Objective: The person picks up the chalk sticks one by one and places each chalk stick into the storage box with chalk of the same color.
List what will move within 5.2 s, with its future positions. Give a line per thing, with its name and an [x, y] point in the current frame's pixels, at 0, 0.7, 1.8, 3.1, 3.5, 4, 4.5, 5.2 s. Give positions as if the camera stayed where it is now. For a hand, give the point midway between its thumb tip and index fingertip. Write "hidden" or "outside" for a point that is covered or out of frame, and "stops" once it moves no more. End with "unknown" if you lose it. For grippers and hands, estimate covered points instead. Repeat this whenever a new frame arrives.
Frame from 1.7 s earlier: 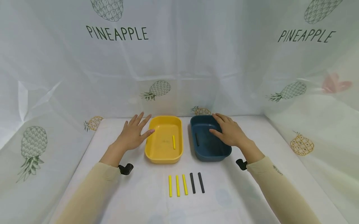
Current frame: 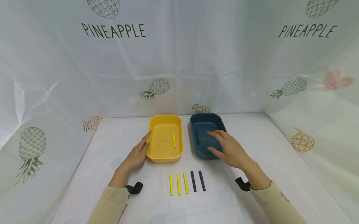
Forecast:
right hand: [210, 142] [200, 154] [190, 167] [169, 189] [168, 193] [167, 193] [167, 193] [167, 190]

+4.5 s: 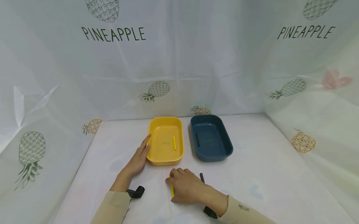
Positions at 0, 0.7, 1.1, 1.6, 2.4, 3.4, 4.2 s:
yellow chalk stick: [172, 190] [172, 188] [171, 185] [172, 179] [172, 173] [172, 161] [171, 151]
right hand: [168, 196] [168, 193] [167, 190] [169, 185] [169, 177] [168, 164] [168, 153]

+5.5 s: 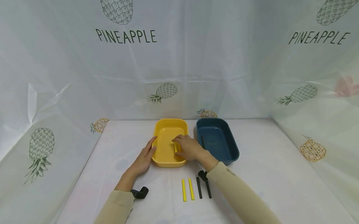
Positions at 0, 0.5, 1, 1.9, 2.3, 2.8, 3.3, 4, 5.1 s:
right hand: [174, 149] [173, 148] [173, 148] [173, 149] [173, 149] [173, 148] [171, 147] [173, 146] [181, 152]

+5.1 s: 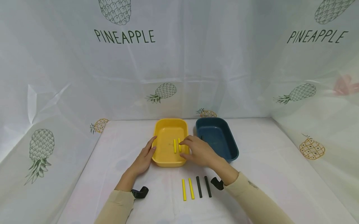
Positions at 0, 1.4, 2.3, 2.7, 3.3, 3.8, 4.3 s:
right hand: [181, 152] [184, 180] [183, 194] [183, 195] [183, 195] [183, 192] [181, 188]

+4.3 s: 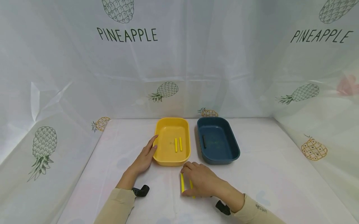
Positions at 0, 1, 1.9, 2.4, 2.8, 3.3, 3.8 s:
yellow chalk stick: [182, 183] [182, 178] [180, 170] [178, 164] [177, 159] [175, 154] [173, 150]
right hand: [182, 188] [182, 183] [180, 174] [177, 168] [176, 162] [175, 156] [173, 151]

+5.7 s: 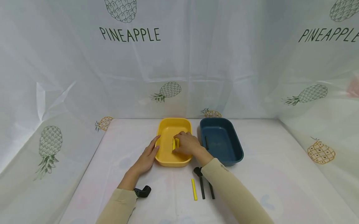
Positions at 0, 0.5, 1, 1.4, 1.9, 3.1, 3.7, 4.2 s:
right hand: [174, 146] [173, 147] [173, 147] [173, 147] [173, 147] [174, 148] [175, 149] [178, 152]

